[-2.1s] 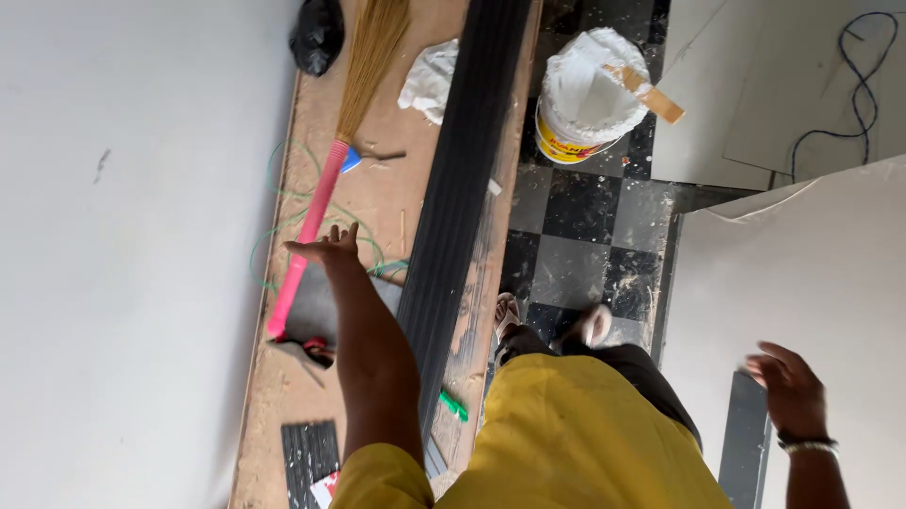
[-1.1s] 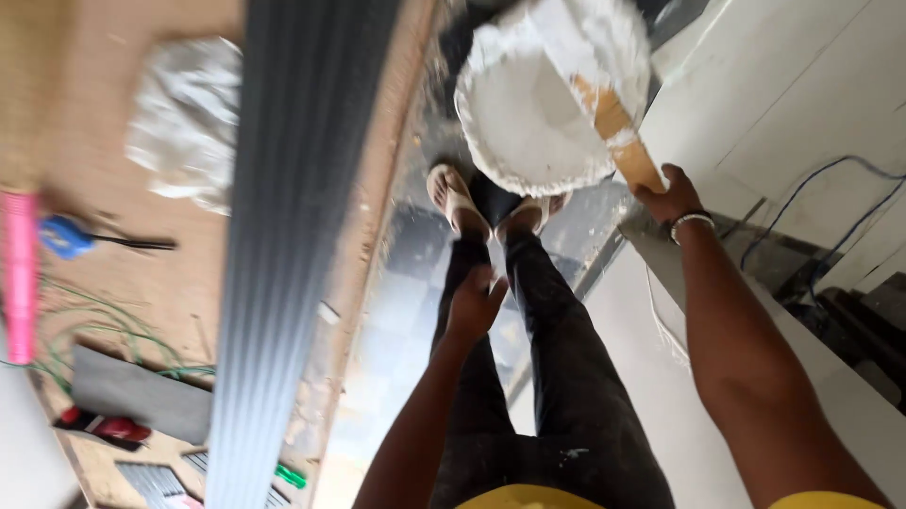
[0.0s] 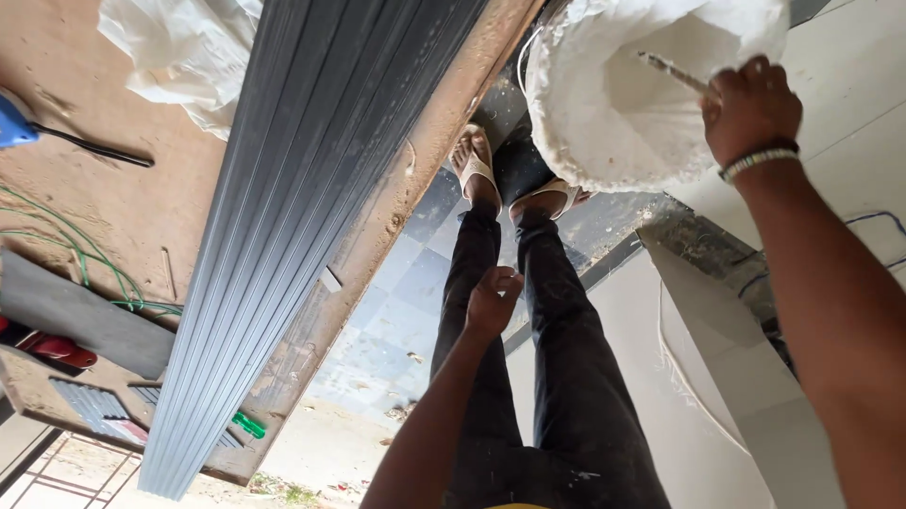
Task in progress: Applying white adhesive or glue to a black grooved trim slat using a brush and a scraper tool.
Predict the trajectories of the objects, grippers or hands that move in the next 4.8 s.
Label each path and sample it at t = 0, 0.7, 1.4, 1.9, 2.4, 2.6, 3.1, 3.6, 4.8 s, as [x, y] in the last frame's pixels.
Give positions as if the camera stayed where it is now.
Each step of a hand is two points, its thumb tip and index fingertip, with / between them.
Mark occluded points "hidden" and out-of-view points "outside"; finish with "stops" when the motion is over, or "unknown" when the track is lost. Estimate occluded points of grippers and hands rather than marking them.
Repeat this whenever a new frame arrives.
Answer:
glue-coated wooden stick: [679, 76] [600, 106] [528, 183] [548, 166] [601, 172] [573, 207] [563, 250] [661, 237] outside
left hand: [521, 280]/[512, 276] [499, 298]/[505, 289] [511, 288]/[516, 263] [545, 265]/[531, 243] [538, 294]/[529, 271] [541, 333]/[530, 292] [545, 346]/[544, 323] [532, 358]/[531, 309] [483, 306]/[463, 256]
right hand: [707, 108]/[722, 100] [625, 129]/[640, 130] [531, 292]/[510, 291] [543, 261]/[555, 247] [540, 283]/[544, 266] [556, 297]/[545, 282] [579, 310]/[557, 273] [530, 321]/[536, 283] [646, 104]/[651, 67]

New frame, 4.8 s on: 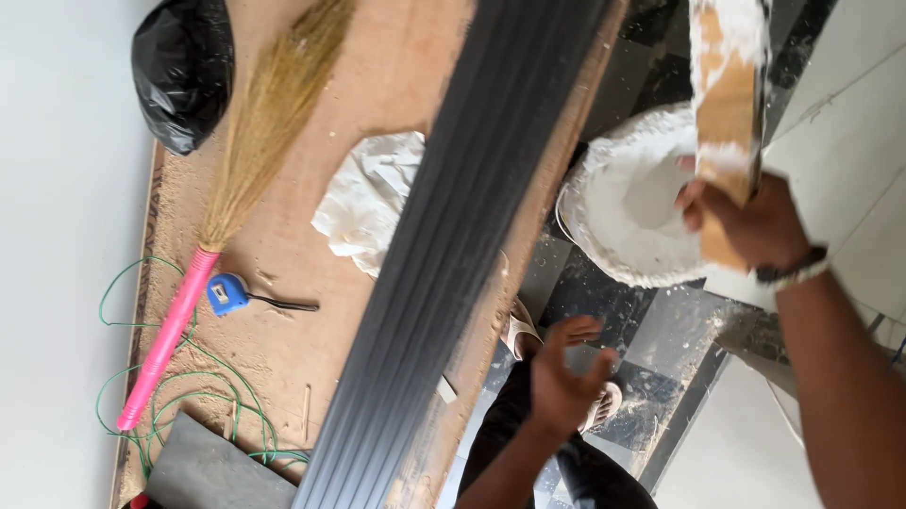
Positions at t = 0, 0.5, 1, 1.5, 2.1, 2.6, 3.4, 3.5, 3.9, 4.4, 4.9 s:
glue-coated wooden stick: [729, 78] [687, 54] [612, 108] [570, 181] [569, 212] [584, 210] [567, 284] [547, 293] [555, 329] [542, 357] [508, 423]
long black grooved slat: [422, 290] [422, 290] [422, 290] [422, 290] [426, 323] [439, 349] [441, 355] [437, 359] [384, 288] stops
left hand: [614, 356]/[585, 322] [538, 387]/[531, 382] [549, 383]/[534, 375] [533, 396]/[527, 389] [373, 360]/[364, 374] [395, 354]/[389, 373] [396, 357]/[391, 354] [391, 357]/[386, 351] [388, 391]/[388, 383] [429, 507]/[425, 503] [446, 504]/[437, 495]
right hand: [693, 191]/[686, 173] [679, 127]/[681, 137] [634, 204]/[654, 218] [632, 257]/[639, 246] [620, 300]/[633, 266] [612, 296]/[635, 261] [594, 380]/[621, 335] [591, 393]/[604, 349] [595, 381]/[558, 382] [581, 404]/[540, 405] [555, 457]/[517, 475]

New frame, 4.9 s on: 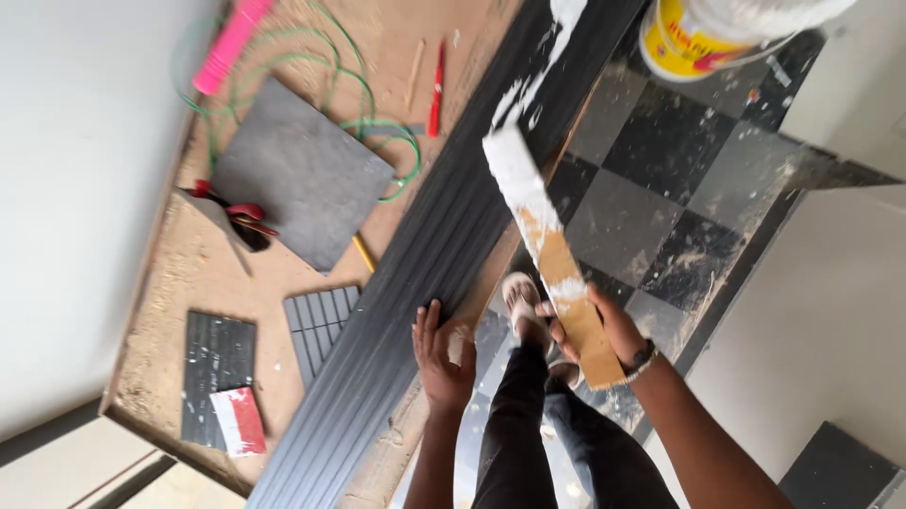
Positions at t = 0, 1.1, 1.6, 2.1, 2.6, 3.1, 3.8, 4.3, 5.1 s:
glue-coated wooden stick: [549, 252] [788, 101] [770, 63] [755, 33] [740, 87] [756, 11] outside outside [607, 52]
left hand: [465, 334]/[458, 323] [505, 284]/[499, 272] [692, 66]/[685, 60] [661, 112]/[655, 111] [704, 176]/[694, 178] [719, 143]/[703, 145] [732, 91]/[701, 48] [698, 82]/[706, 26] [685, 194]/[647, 176]
right hand: [596, 283]/[547, 310] [795, 173]/[834, 158] [740, 60]/[745, 54] [772, 66]/[796, 54] [726, 163]/[750, 148] [738, 122]/[701, 107] [697, 96]/[699, 75] [702, 72]/[712, 46] [620, 165]/[613, 162]

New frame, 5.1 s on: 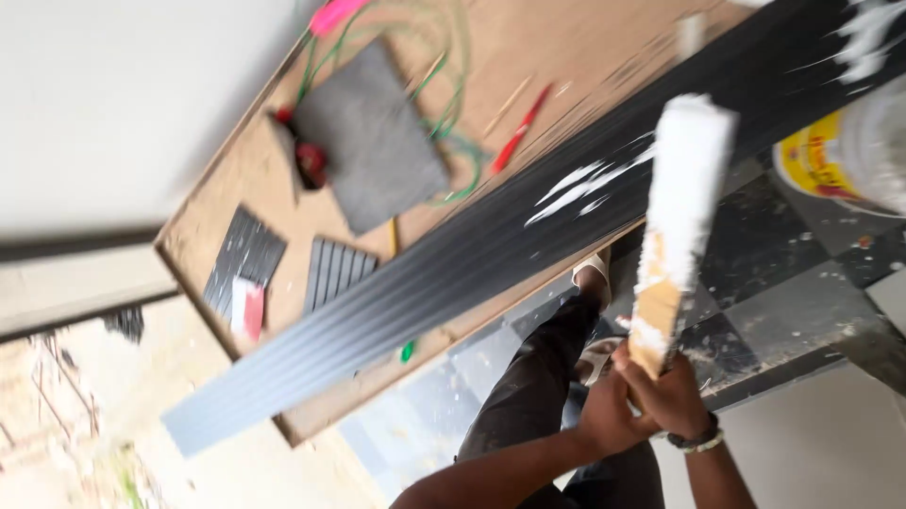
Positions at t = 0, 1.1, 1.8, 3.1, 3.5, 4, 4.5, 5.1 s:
glue-coated wooden stick: [675, 247] [481, 370] [405, 384] [343, 392] [308, 418] [266, 436] [249, 441] [275, 419]
left hand: [668, 415]/[649, 373] [500, 508]/[503, 474] [430, 504]/[427, 465] [311, 465]/[320, 457] [210, 436]/[240, 423] [210, 422]/[234, 419] [206, 424]/[232, 425] [203, 433]/[227, 429]
right hand: [624, 361]/[624, 348] [460, 450]/[479, 431] [402, 452]/[414, 450] [346, 437]/[351, 436] [310, 482]/[315, 469] [251, 502]/[269, 481] [252, 500]/[248, 486] [275, 477]/[281, 466]

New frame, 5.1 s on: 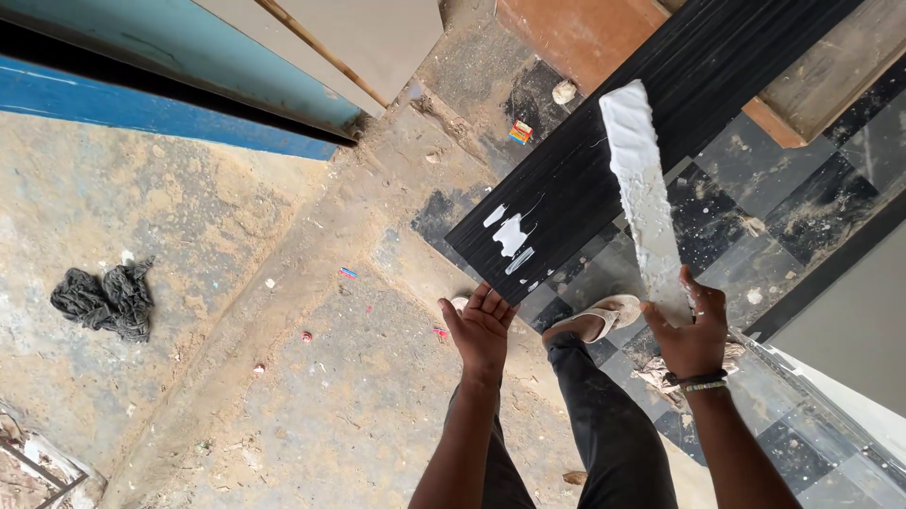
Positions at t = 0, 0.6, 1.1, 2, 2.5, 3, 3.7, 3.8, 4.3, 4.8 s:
glue-coated wooden stick: [646, 205] [653, 307] outside outside outside outside outside outside outside outside
left hand: [441, 301]/[492, 281] [448, 254]/[465, 255] [600, 246]/[559, 253] outside outside outside outside outside outside outside
right hand: [647, 307]/[688, 266] [691, 405]/[693, 360] outside outside outside outside outside outside outside outside

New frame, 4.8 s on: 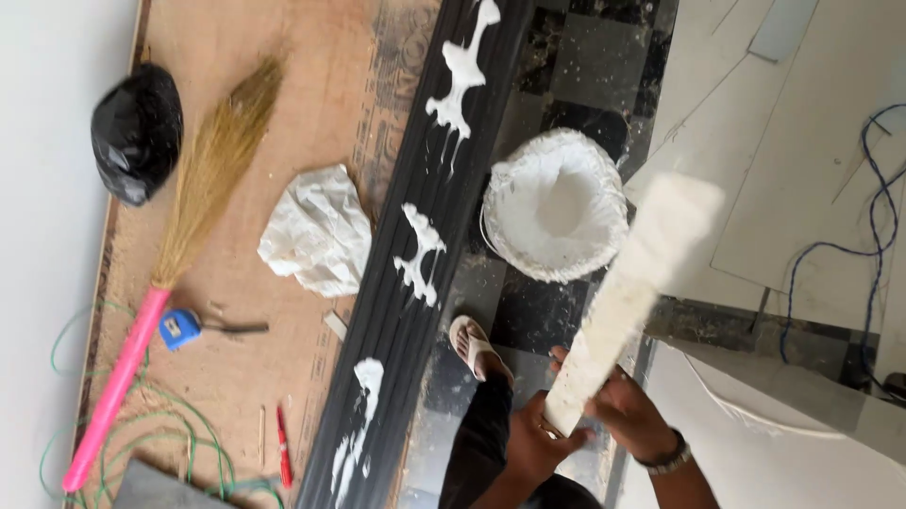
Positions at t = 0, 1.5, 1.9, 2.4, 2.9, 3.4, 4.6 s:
glue-coated wooden stick: [623, 304] outside outside outside outside outside outside
left hand: [590, 435]/[570, 408] outside outside outside outside outside outside
right hand: [585, 402]/[572, 353] outside outside outside outside outside outside

